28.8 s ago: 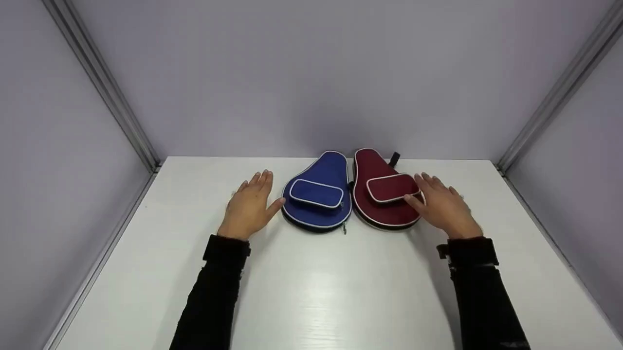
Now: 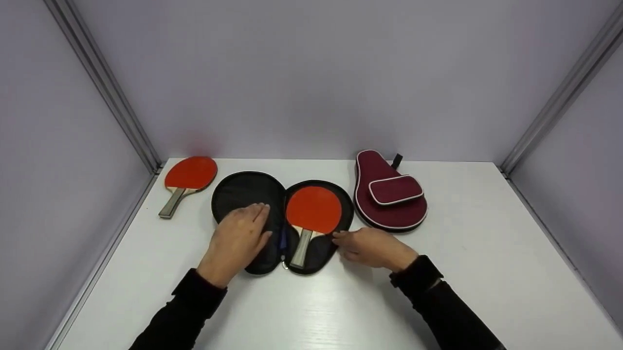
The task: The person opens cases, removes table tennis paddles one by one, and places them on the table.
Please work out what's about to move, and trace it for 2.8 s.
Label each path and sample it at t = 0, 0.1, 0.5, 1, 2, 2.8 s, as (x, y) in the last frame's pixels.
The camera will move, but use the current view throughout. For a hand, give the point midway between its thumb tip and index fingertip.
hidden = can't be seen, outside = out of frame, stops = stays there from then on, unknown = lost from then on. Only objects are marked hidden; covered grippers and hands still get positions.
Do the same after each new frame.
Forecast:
red table tennis paddle: (311, 218) (311, 218) (311, 218) (311, 218) (311, 217) (304, 205)

